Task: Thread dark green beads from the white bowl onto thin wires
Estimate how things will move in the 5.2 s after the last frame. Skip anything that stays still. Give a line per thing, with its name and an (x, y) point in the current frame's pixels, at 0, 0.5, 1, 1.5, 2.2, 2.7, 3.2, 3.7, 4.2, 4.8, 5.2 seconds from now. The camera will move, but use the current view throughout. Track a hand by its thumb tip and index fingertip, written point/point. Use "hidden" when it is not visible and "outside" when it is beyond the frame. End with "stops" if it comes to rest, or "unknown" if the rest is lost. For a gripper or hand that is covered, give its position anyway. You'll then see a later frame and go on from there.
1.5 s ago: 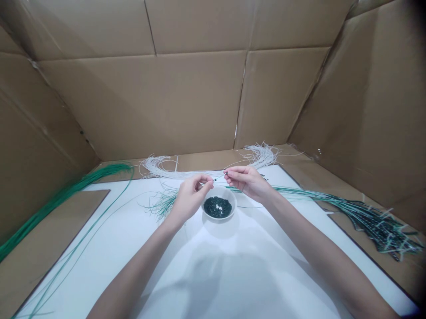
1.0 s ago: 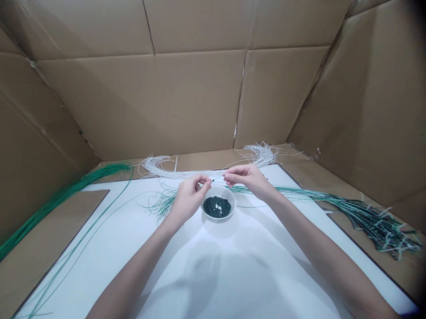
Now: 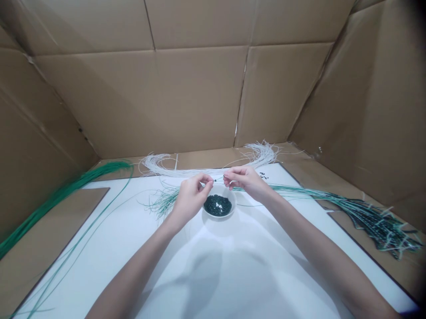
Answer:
thin green wire with beads: (214, 181) (214, 181) (215, 182) (215, 182) (210, 182) (211, 182) (214, 185) (220, 192) stops
dark green bead: (224, 175) (224, 176) (222, 177) (217, 181) (212, 180) hidden hidden hidden hidden hidden hidden
left hand: (212, 183)/(214, 187) (211, 183)/(214, 186) (212, 184)/(214, 187) (213, 184)/(215, 188) (208, 184)/(210, 187) (208, 185)/(210, 188) (210, 189)/(214, 191) (218, 194)/(218, 197) stops
right hand: (225, 175)/(226, 181) (225, 175)/(225, 182) (224, 176)/(221, 178) (219, 183)/(217, 185) (224, 210)/(221, 214) (223, 199)/(220, 200) (229, 184)/(228, 183) (233, 192)/(232, 187) stops

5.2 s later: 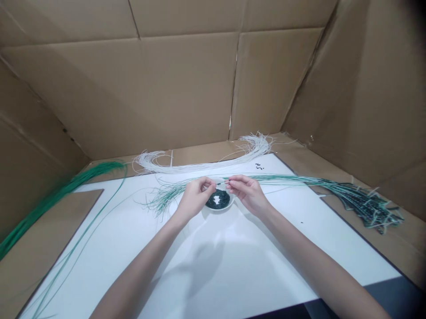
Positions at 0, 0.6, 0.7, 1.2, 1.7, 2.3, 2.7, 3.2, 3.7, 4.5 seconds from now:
thin green wire with beads: (218, 183) (218, 184) (218, 184) (218, 183) (218, 184) (218, 183) (218, 183) (218, 185) (218, 188) (208, 175)
dark green bead: (228, 180) (229, 180) (229, 180) (229, 179) (229, 179) (229, 179) (229, 179) (229, 180) (222, 187) (212, 174)
left hand: (215, 185)/(216, 189) (216, 185)/(216, 188) (215, 185)/(217, 188) (215, 185)/(216, 189) (215, 185)/(216, 188) (216, 185)/(216, 189) (216, 186)/(217, 189) (217, 187)/(218, 190) (215, 190)/(216, 193) (206, 176)/(206, 179)
right hand: (231, 183)/(230, 180) (231, 183)/(231, 179) (231, 183)/(230, 179) (231, 183)/(231, 179) (231, 183)/(231, 179) (231, 183)/(230, 179) (231, 183)/(231, 179) (231, 183)/(230, 180) (224, 190)/(223, 188) (212, 176)/(212, 174)

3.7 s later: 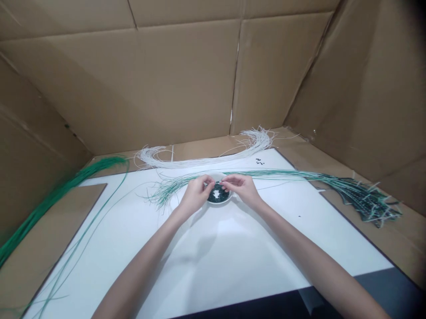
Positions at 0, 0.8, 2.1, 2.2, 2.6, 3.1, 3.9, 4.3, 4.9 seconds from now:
thin green wire with beads: (217, 183) (208, 170) (189, 212) (189, 212) (191, 204) (191, 204) (193, 198) stops
dark green bead: (222, 182) (212, 169) (213, 171) (213, 171) (210, 165) hidden hidden hidden hidden
left hand: (214, 184)/(216, 187) (205, 171)/(206, 174) (207, 175)/(208, 177) (208, 175)/(209, 177) (205, 170)/(205, 172) (205, 171)/(204, 172) (204, 172)/(205, 173) (207, 172)/(205, 173) (208, 173)/(208, 174)
right hand: (223, 184)/(222, 182) (212, 171)/(212, 169) (214, 172)/(215, 169) (214, 174)/(212, 165) (218, 185)/(213, 185) (212, 184)/(211, 186) (214, 170)/(213, 170) (217, 165)/(215, 164) (217, 167)/(216, 165)

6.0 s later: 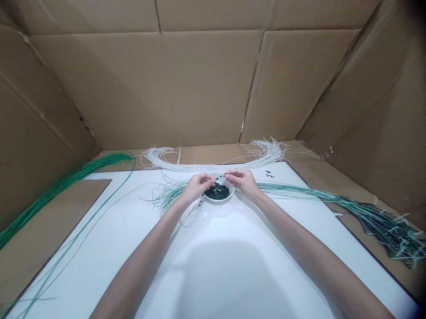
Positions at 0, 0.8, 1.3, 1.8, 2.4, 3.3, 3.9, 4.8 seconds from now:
left hand: (215, 181)/(214, 183) (214, 181)/(215, 182) (214, 179)/(217, 182) (214, 180)/(216, 182) (214, 180)/(217, 182) (216, 179)/(217, 182) (221, 184)/(220, 189) (211, 196)/(209, 199)
right hand: (225, 177)/(225, 174) (226, 180)/(225, 179) (226, 178)/(226, 177) (226, 178)/(226, 176) (226, 178)/(225, 176) (225, 181)/(223, 177) (220, 184)/(219, 186) (228, 174)/(227, 178)

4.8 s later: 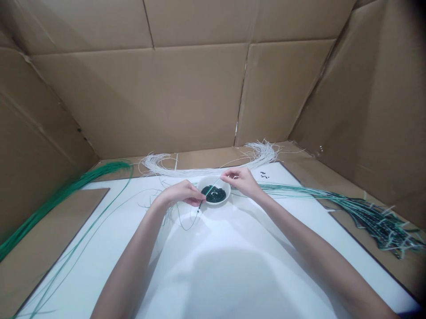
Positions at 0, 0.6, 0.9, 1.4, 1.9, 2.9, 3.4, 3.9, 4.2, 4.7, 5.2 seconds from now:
thin green wire with beads: (199, 208) (197, 212) (185, 209) (187, 212) (186, 214) (216, 179) stops
left hand: (207, 199)/(206, 203) (215, 187)/(214, 190) (209, 184)/(206, 187) (208, 189)/(208, 192) (208, 185)/(208, 187) (214, 180)/(215, 184) stops
right hand: (222, 177)/(222, 181) (215, 182)/(214, 184) (220, 197)/(214, 194) (218, 197)/(216, 201) (216, 183)/(211, 182) (222, 180)/(220, 175) stops

